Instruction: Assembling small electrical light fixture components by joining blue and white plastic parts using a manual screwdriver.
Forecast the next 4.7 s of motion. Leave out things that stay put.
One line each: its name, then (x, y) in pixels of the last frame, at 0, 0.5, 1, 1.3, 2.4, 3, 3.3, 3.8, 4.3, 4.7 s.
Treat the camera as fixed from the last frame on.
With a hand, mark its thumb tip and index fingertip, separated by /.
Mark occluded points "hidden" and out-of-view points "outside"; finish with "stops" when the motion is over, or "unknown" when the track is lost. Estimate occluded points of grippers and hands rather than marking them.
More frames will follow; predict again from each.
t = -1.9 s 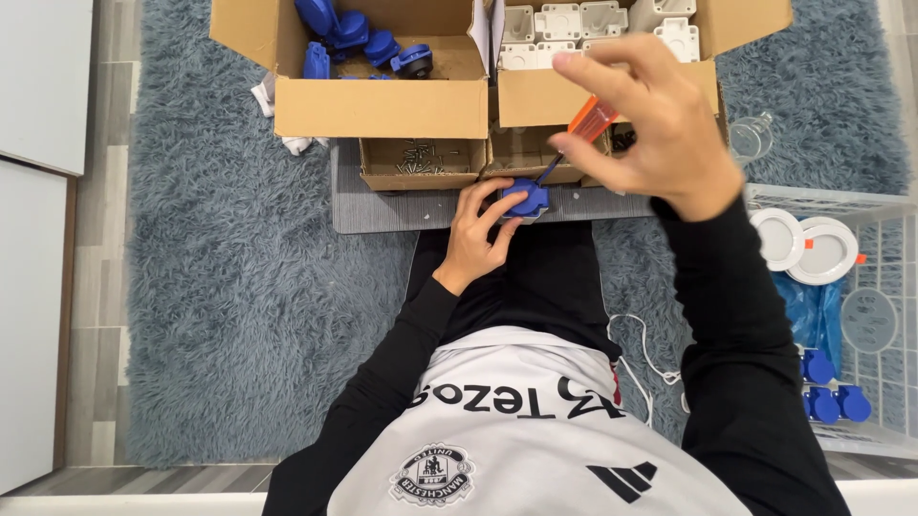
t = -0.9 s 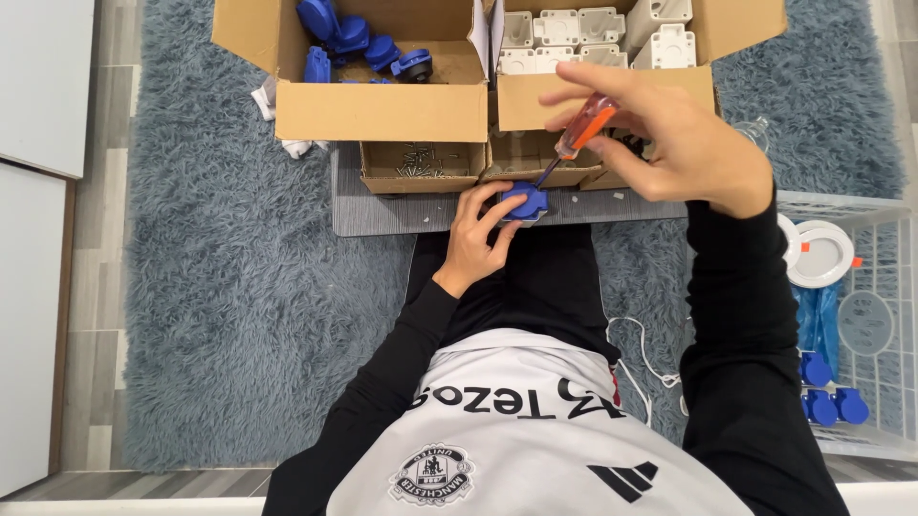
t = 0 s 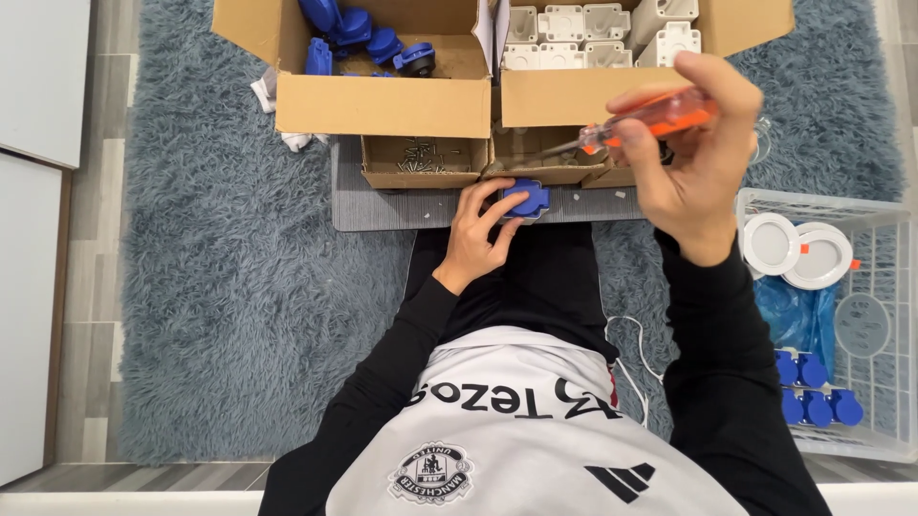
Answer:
orange-handled screwdriver: (610, 135) (509, 139) (506, 143) (510, 143) (560, 146) (581, 214) (580, 222) (583, 226) (597, 228) (649, 215)
small metal screw: hidden hidden hidden hidden (438, 149) (455, 211) (455, 222) (456, 231) (471, 237) (510, 250)
left hand: (520, 218)/(525, 195) (524, 216)/(530, 191) (526, 216)/(532, 191) (525, 215)/(531, 190) (447, 192)/(435, 169) (447, 217)/(450, 202) (449, 230)/(450, 217) (450, 233)/(453, 224) (467, 238)/(469, 233) (505, 259)/(507, 249)
right hand: (620, 119)/(678, 66) (521, 146)/(545, 118) (515, 150)/(536, 125) (522, 149)/(543, 124) (603, 147)/(637, 127) (643, 214)/(665, 196) (640, 222)/(660, 205) (643, 227)/(668, 209) (640, 235)/(698, 190) (687, 214)/(787, 160)

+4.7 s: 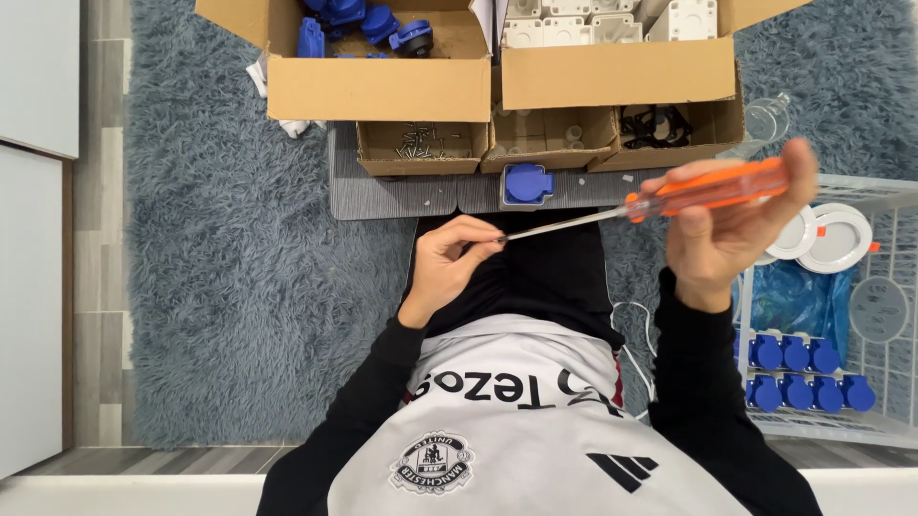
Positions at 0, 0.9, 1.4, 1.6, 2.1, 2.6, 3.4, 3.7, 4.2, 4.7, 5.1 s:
orange-handled screwdriver: (645, 205) (634, 169) (636, 168) (635, 167) (613, 161) (607, 158) (605, 157) (601, 160) (599, 164) (593, 175) (596, 166)
small metal screw: (501, 239) (538, 201) stops
left hand: (497, 248)/(498, 238) (540, 211)/(533, 184) stops
right hand: (685, 204)/(793, 149) (654, 172)/(731, 127) (654, 170)/(731, 125) (652, 168)/(734, 124) (632, 169)/(679, 110) (576, 149)/(639, 95) (567, 150)/(619, 94) (608, 166)/(606, 90) (566, 161)/(602, 103) (619, 191)/(606, 89) (560, 157)/(598, 107)

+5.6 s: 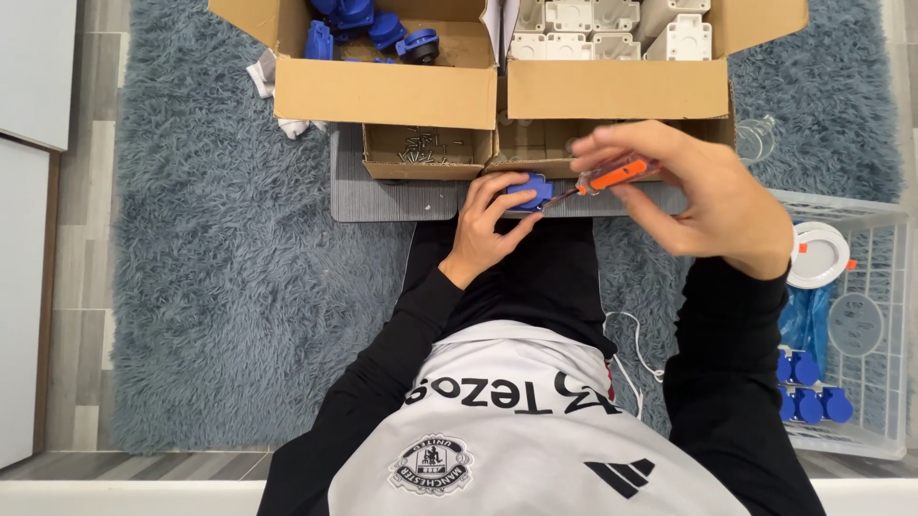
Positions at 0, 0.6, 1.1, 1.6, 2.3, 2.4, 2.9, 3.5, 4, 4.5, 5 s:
orange-handled screwdriver: (597, 179) (597, 167) (603, 167) (596, 180) (595, 178) (592, 178) (629, 161) (511, 144) (541, 143) (605, 180) (598, 198)
small metal screw: hidden hidden hidden hidden hidden hidden hidden hidden (453, 139) (467, 164) (474, 191)
left hand: (538, 215)/(534, 193) (539, 214)/(535, 192) (540, 214)/(536, 192) (539, 212)/(535, 190) (539, 212)/(534, 191) (539, 212)/(534, 191) (537, 211)/(533, 191) (539, 209)/(536, 189) (540, 212)/(537, 189) (477, 198)/(461, 163) (470, 200)/(470, 182)
right hand: (618, 197)/(602, 130) (590, 173)/(601, 107) (564, 154)/(605, 105) (614, 201)/(599, 116) (600, 196)/(599, 136) (586, 200)/(604, 130) (639, 152)/(727, 99) (508, 153)/(532, 124) (549, 148)/(595, 120) (661, 183)/(702, 166) (660, 202)/(697, 184)

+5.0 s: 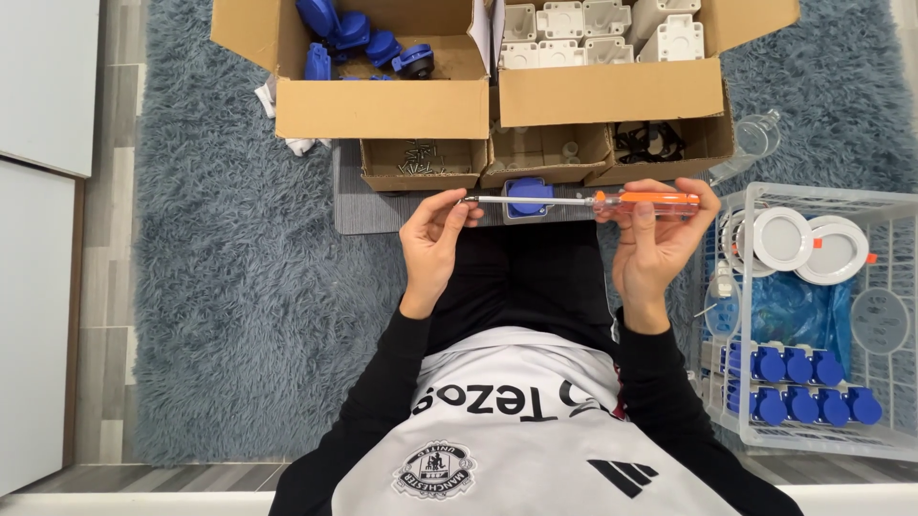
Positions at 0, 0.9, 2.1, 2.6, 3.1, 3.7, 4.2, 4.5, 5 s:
orange-handled screwdriver: (591, 201) (595, 206) (544, 240) (499, 238) (444, 186) (464, 152) (504, 162) (505, 173) (519, 179)
small metal screw: (468, 199) (463, 206) hidden hidden (498, 221) (511, 200) (514, 207) stops
left hand: (465, 208)/(465, 191) (450, 204)/(457, 199) (514, 266)/(509, 228) (512, 255)/(505, 210) (464, 195)/(391, 137) (487, 163)/(420, 107) (522, 183)/(494, 119) (535, 195)/(509, 146) (546, 192)/(543, 151)
right hand: (652, 202)/(689, 182) (654, 205)/(690, 184) (555, 240)/(596, 187) (524, 236)/(543, 188) (508, 220)/(531, 190) (510, 218)/(533, 196) stops

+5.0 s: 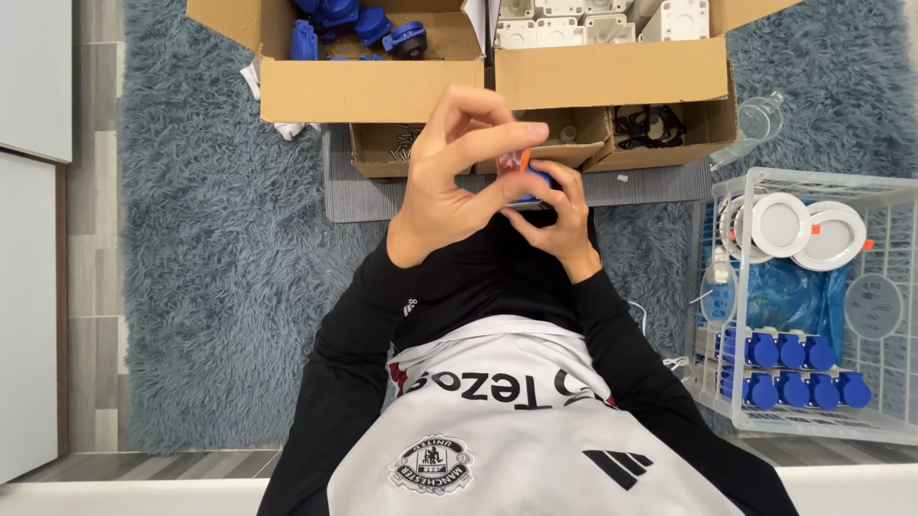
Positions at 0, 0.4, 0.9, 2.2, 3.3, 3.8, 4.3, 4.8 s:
orange-handled screwdriver: (515, 163) (524, 163) (522, 160) (526, 154) (539, 154) stops
left hand: (544, 177)/(541, 134) (525, 164)/(549, 134) (537, 173)/(557, 116) (539, 163)/(562, 109) (542, 163)/(561, 122) (529, 163)/(563, 124) (535, 157)/(561, 115) (547, 170)/(566, 126)

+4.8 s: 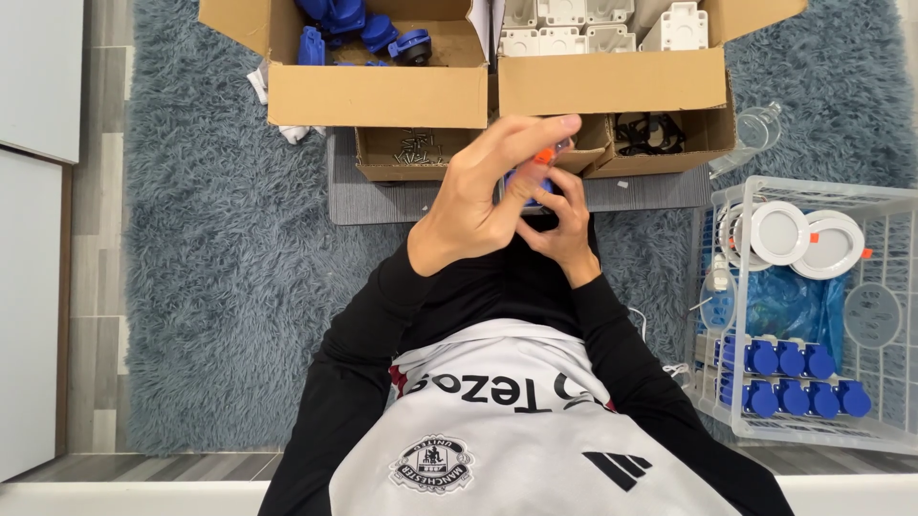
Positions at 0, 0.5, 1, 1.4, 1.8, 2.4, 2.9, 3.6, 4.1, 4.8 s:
orange-handled screwdriver: (544, 158) (536, 164) (527, 160) (532, 163) (538, 160) (547, 153) (544, 160) (389, 139) (413, 131) (406, 140)
left hand: (550, 172)/(570, 129) (560, 171)/(568, 114) (559, 172)/(558, 108) (558, 178)/(564, 130) (549, 165)/(567, 117) (553, 166)/(571, 109) (543, 178)/(565, 125) (400, 144)/(341, 115) (428, 136)/(388, 100) (416, 142)/(369, 110)

